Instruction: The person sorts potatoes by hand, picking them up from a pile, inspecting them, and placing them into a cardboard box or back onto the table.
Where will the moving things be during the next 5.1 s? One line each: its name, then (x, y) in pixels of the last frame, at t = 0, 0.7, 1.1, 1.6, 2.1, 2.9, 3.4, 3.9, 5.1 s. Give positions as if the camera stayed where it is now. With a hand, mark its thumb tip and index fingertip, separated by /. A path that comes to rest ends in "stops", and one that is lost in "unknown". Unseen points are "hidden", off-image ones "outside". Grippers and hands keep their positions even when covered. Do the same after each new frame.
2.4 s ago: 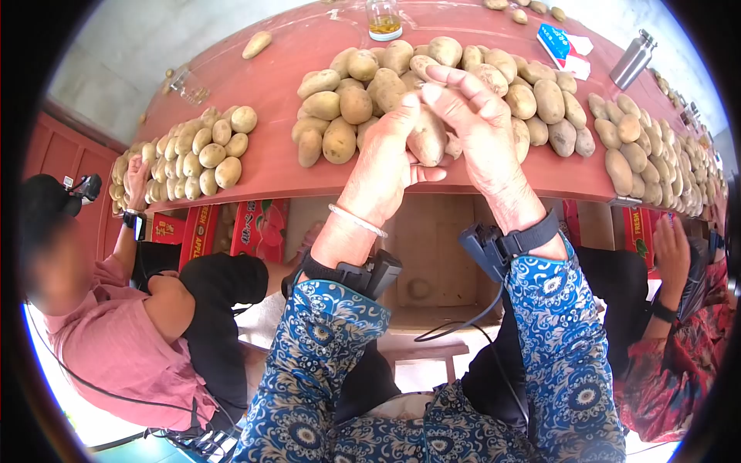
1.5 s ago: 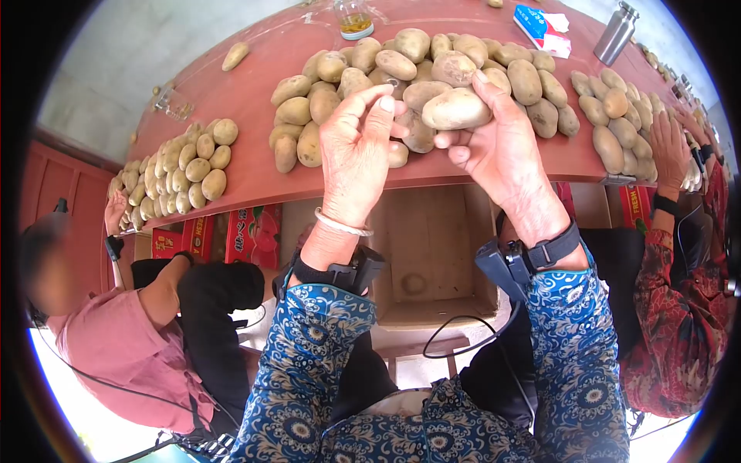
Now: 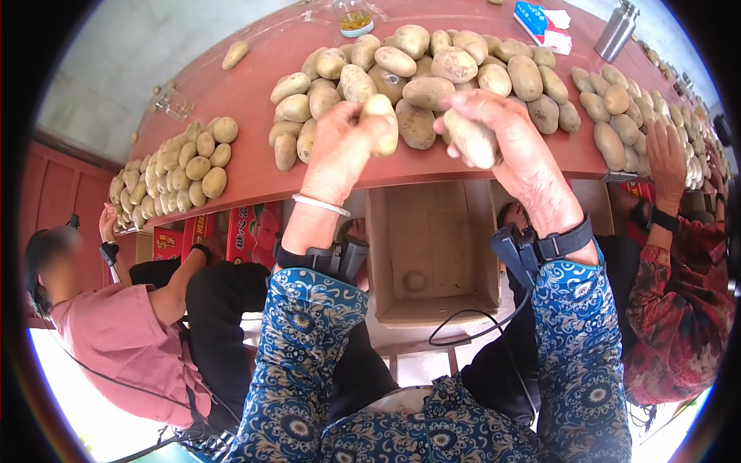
oval tan potato: (471, 138) (448, 125) stops
smooth yellowish potato: (380, 124) (401, 120) (439, 133) (444, 132) (443, 127) (440, 197) (454, 281) stops
left hand: (387, 117)/(381, 115) (390, 108)/(402, 90) (447, 155)/(441, 110) (450, 157)/(443, 111) (444, 136)/(442, 107) (438, 182)/(438, 180) (402, 159)/(403, 158) (298, 130)/(296, 120) (357, 117)/(358, 99)
right hand: (457, 99)/(445, 110) (448, 98)/(429, 128) (454, 101)/(422, 120) (456, 96)/(436, 105) (459, 95)/(442, 106) (475, 75)/(473, 89) (559, 57)/(547, 53) (458, 85)/(454, 77) (445, 101)/(458, 89)

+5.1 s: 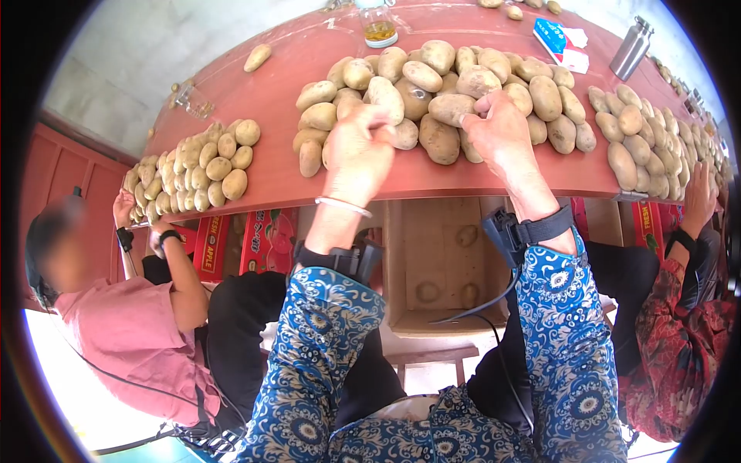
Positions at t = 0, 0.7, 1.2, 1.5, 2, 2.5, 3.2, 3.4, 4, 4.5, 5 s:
oblong beige potato: (452, 110) (441, 114) (434, 114) (453, 160) (437, 233) (424, 236) stops
mottled pinkish potato: (478, 82) (478, 82) (476, 100) (479, 104) (474, 105) (472, 102) (419, 117) (425, 125) (458, 169) (450, 236) (439, 296)
left hand: (384, 129)/(385, 112) (454, 138)/(429, 100) (436, 106)/(422, 108) (448, 121)/(450, 151) (461, 215)/(419, 213) (442, 172)/(432, 175) (436, 129)/(422, 105) (446, 142)/(427, 105) (461, 156)/(453, 153) (469, 236)/(439, 222) (450, 207)/(440, 205)
right hand: (469, 118)/(482, 107) (456, 120)/(463, 131) (483, 103)/(488, 115) (489, 106)/(492, 112) (483, 97)/(492, 90) (477, 112)/(488, 93) (449, 121)/(437, 106) (455, 142)/(441, 110) (548, 85)/(537, 82) (554, 81)/(545, 77) (529, 98)/(526, 97)

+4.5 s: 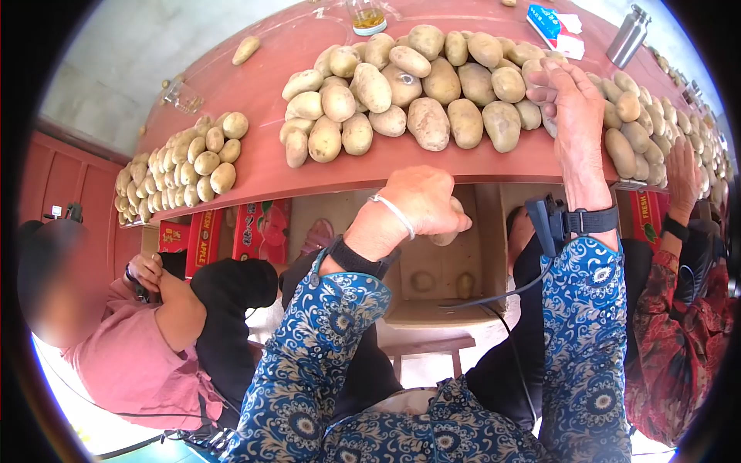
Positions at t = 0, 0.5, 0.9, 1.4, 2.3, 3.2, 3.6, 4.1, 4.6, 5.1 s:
mottled pinkish potato: (445, 225) (440, 287) stops
small tan potato: (508, 84) (508, 84) (508, 84) (505, 81) (504, 81) (460, 85) stops
large oblong brown potato: (540, 81) (540, 81) (540, 81) hidden hidden (526, 57) (531, 69) (505, 73) stops
left hand: (464, 225)/(432, 210) (444, 195)/(434, 193) (428, 167)/(421, 168) (420, 172)/(413, 168) (423, 174)/(415, 168) (415, 173)/(409, 168) (420, 172)/(413, 167) (417, 173)/(410, 167) (415, 170)/(409, 165) (402, 150)/(396, 146)
right hand: (551, 63)/(541, 60) (525, 82)/(521, 81) (470, 105)/(468, 98) (502, 86)/(511, 57) (502, 87)/(510, 64) (512, 62)/(532, 46) (529, 76)/(544, 56) (494, 84)/(510, 60) (500, 75)/(513, 56) (477, 75)/(482, 54)

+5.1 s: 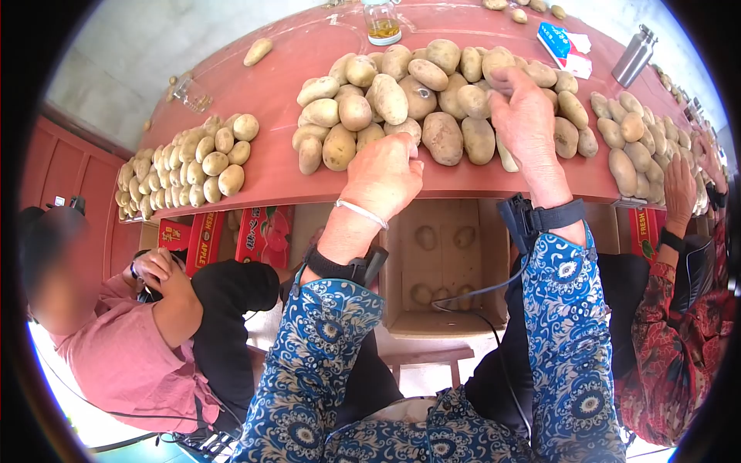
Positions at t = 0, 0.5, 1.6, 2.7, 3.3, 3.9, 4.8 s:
small tan potato: (475, 101) (468, 97) (449, 168) hidden (483, 229) stops
slim pale potato: (428, 74) (428, 74) (428, 74) (435, 71) (455, 59) (481, 89) (467, 188)
left hand: (416, 163)/(410, 158) (418, 164)/(412, 157) (457, 183)/(434, 171) (435, 84)/(423, 54) (437, 30)/(452, 53) (417, 58)/(422, 67) (401, 111)/(385, 66)
right hand: (492, 93)/(497, 73) (470, 106)/(470, 81) (453, 103)/(466, 115) (537, 63)/(521, 69) (517, 68)/(501, 79) (472, 86)/(468, 89) (469, 209)/(484, 203)

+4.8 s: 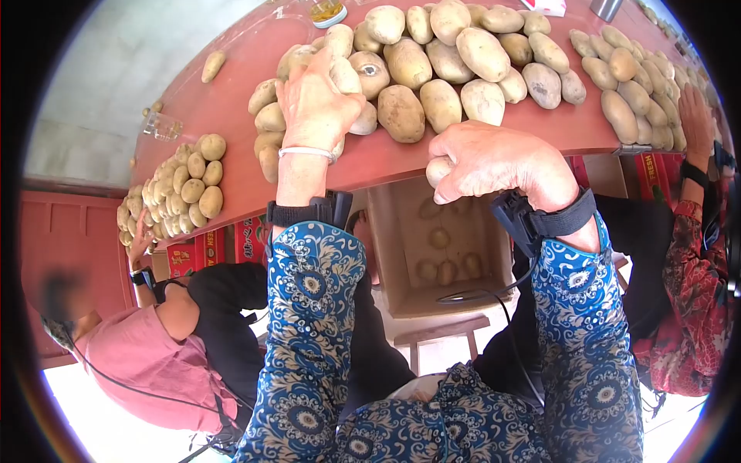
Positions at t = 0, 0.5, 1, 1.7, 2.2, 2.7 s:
slim pale potato: (441, 172) (445, 252) stops
long pale potato: (344, 76) (344, 60) (412, 85) (420, 74) (402, 131) (447, 204)
left hand: (355, 94)/(327, 49) (358, 78)/(342, 41) (394, 58)/(392, 56) (376, 49)/(379, 62) (349, 48)/(353, 67) (283, 89)/(274, 87)
right hand: (447, 197)/(467, 184) (456, 168)/(469, 162) (395, 82)/(403, 76) (412, 73)/(411, 55) (397, 134)/(387, 120) (452, 215)/(456, 196)

